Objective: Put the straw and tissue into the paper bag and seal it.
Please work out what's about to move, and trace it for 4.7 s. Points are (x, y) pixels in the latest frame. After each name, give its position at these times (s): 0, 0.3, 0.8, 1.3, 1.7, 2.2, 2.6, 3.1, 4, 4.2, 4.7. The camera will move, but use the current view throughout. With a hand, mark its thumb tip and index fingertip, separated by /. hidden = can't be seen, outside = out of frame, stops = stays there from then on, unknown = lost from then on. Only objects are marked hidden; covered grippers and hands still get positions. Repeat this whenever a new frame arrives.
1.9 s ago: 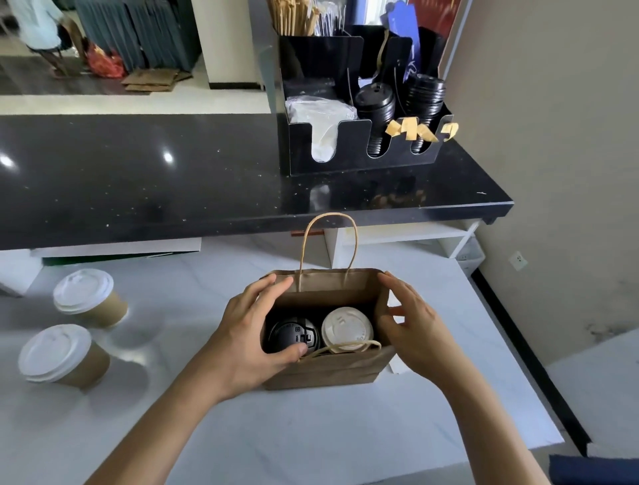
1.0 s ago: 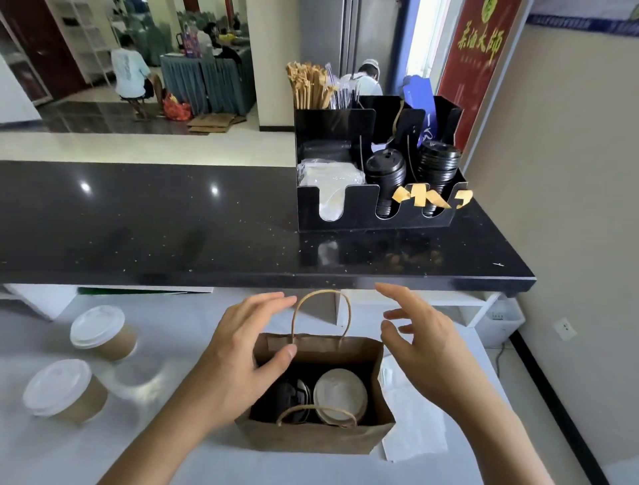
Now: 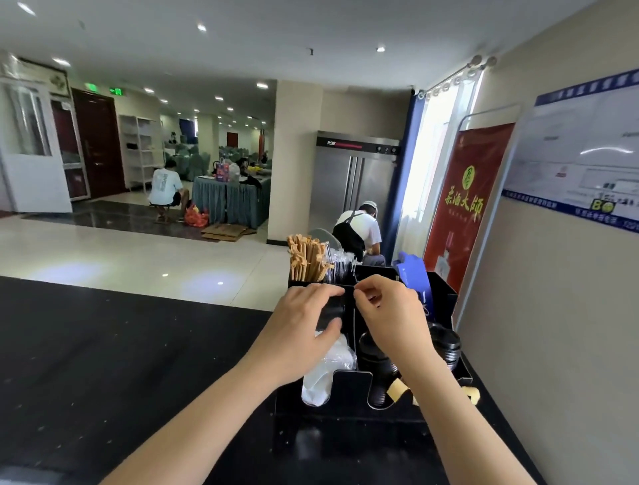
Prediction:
wrapped black straws: hidden hidden hidden hidden (334, 262) (344, 241) (344, 240) (328, 338) outside outside outside
left hand: (339, 315)/(345, 284) (337, 305)/(338, 274) (336, 316)/(335, 275) (335, 329)/(337, 289) (332, 327)/(337, 297) (334, 270)/(332, 245) (340, 277)/(345, 276) (326, 380)/(336, 367) outside outside outside
right hand: (357, 290)/(355, 289) (350, 268)/(351, 273) (338, 267)/(346, 267) (342, 266)/(345, 266) (337, 261)/(337, 263) (349, 210)/(345, 214) (348, 221)/(345, 216) (326, 324)/(328, 327) outside outside outside

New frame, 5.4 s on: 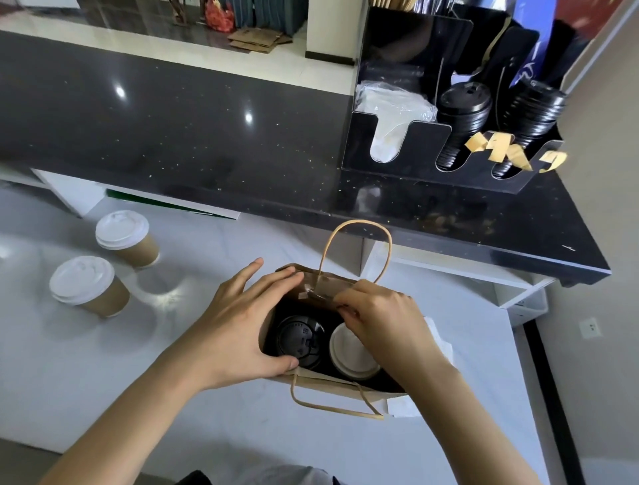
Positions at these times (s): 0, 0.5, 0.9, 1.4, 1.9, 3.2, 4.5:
brown paper bag: (329, 345) (334, 340) (334, 337) (334, 334) (340, 335) stops
white tissue: (404, 405) (404, 405) (404, 405) (404, 405) (404, 405) (426, 374) (430, 371)
left hand: (298, 364)/(302, 271) (300, 366)/(305, 272) (298, 364)/(305, 273) (298, 363)/(307, 276) (299, 363)/(306, 280) (297, 365)/(307, 289) (296, 363)/(308, 297)
right hand: (345, 314)/(337, 309) (345, 302)/(336, 296) (334, 310)/(330, 306) (326, 318)/(317, 303) (439, 317)/(428, 309) (442, 365)/(441, 351) (428, 405)/(416, 387)

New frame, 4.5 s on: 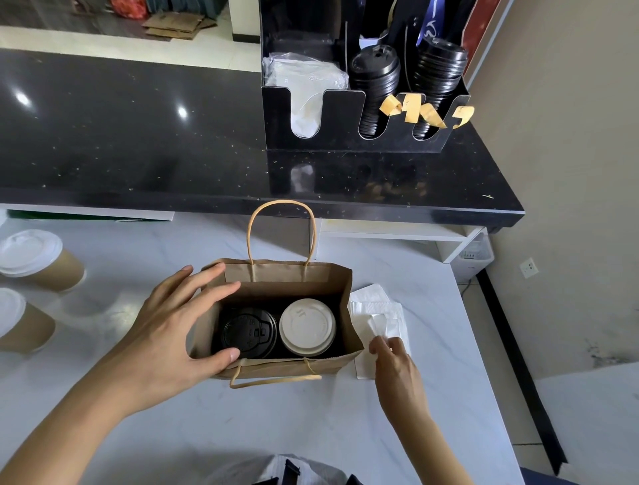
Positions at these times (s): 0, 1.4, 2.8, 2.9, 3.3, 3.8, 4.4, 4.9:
brown paper bag: (278, 323) (272, 333) (278, 324) (278, 324) (278, 324) (277, 332) (278, 336) (281, 337)
white tissue: (379, 335) (251, 302) (266, 321) (266, 321) (266, 321) (266, 321) hidden hidden
left hand: (234, 356)/(241, 287) (236, 359)/(233, 271) (210, 316)/(216, 282) (208, 317)/(207, 283) (222, 366)/(214, 316) (218, 352)/(215, 332) (215, 341)/(193, 316) (248, 333)/(253, 299)
right hand: (387, 367)/(373, 352) (305, 314)/(280, 312) (352, 290)/(345, 273) (354, 296)/(355, 285) (361, 332)/(349, 324) (337, 349)/(336, 329) (337, 343)/(353, 332) (335, 330)/(334, 312)

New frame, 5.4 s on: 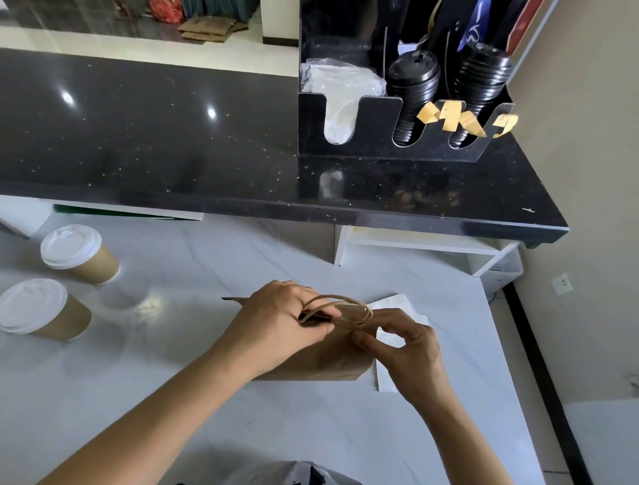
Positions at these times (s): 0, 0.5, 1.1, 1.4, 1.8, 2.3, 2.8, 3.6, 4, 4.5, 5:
brown paper bag: (305, 345) (291, 324) (291, 319) (291, 315) (292, 313) (291, 315) stops
tan sealing sticker: (428, 113) (428, 113) (428, 113) (428, 113) (426, 109) (388, 148) (347, 281) (342, 293) stops
left hand: (332, 324)/(340, 310) (326, 303)/(330, 295) (326, 298)/(327, 294) (325, 292)/(326, 286) (324, 293)/(325, 288) (324, 294)/(324, 289) (325, 295)/(326, 290) stops
right hand: (358, 338)/(359, 329) (343, 316)/(340, 308) (421, 158)/(419, 157) (438, 139)/(447, 111) (434, 110)/(431, 110) (395, 140)/(392, 139) (346, 277)/(345, 270) (343, 299)/(339, 277) (343, 302)/(341, 253) (344, 308)/(356, 304) (346, 297)/(344, 287)

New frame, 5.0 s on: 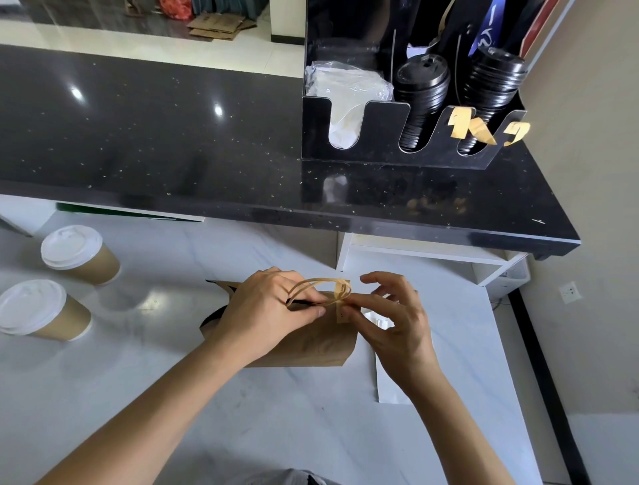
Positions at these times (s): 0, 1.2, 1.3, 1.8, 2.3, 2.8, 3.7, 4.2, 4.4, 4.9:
tan sealing sticker: (459, 122) (459, 122) (459, 122) (459, 122) (459, 122) (460, 117) (383, 193) (336, 217) (311, 219) (242, 237)
left hand: (325, 307)/(329, 301) (324, 305)/(331, 298) (325, 306)/(331, 300) (325, 306)/(328, 301) (325, 306)/(327, 302) (325, 306)/(327, 302) (318, 308)/(323, 284) (252, 324)/(259, 281) (234, 321)/(246, 282) (230, 311)/(238, 298)
right hand: (346, 309)/(344, 298) (343, 307)/(342, 301) (343, 306)/(344, 303) (376, 250)/(375, 245) (454, 144)/(478, 127) (472, 131)/(474, 115) (391, 191)/(389, 190) (347, 209)/(343, 210) (323, 208)/(319, 209) (248, 226)/(245, 225)

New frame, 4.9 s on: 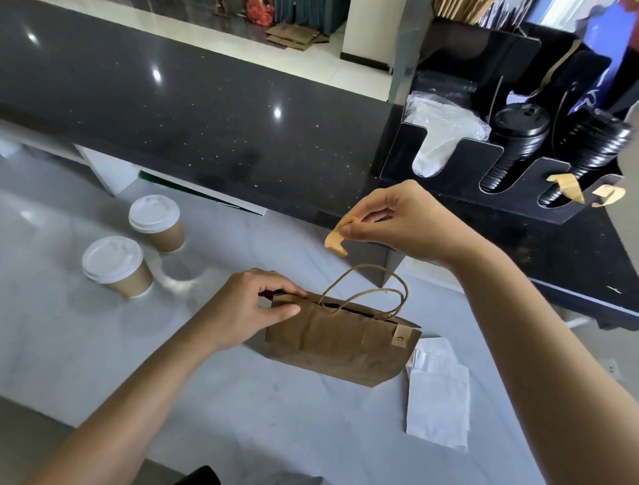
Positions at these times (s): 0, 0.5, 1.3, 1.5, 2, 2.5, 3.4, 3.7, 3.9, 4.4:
tan sealing sticker: (336, 241) (313, 281) (296, 287) (297, 290) (299, 289) (300, 296) (301, 301) (301, 304) stops
left hand: (296, 306)/(306, 296) (291, 298)/(297, 293) (287, 298)/(290, 291) (287, 299)/(291, 292) (302, 309)/(294, 292) (298, 309)/(288, 292) (295, 311)/(295, 294) (296, 311)/(297, 294) (302, 299)/(306, 294) (300, 295)/(302, 296)
right hand: (341, 232)/(338, 230) (305, 281)/(308, 277) (290, 299)/(295, 287) (291, 305)/(294, 289) (295, 303)/(295, 288) (296, 274)/(298, 284) (297, 289)/(296, 280) (295, 289)/(301, 280) (303, 285)/(307, 278) (380, 275)/(372, 279)

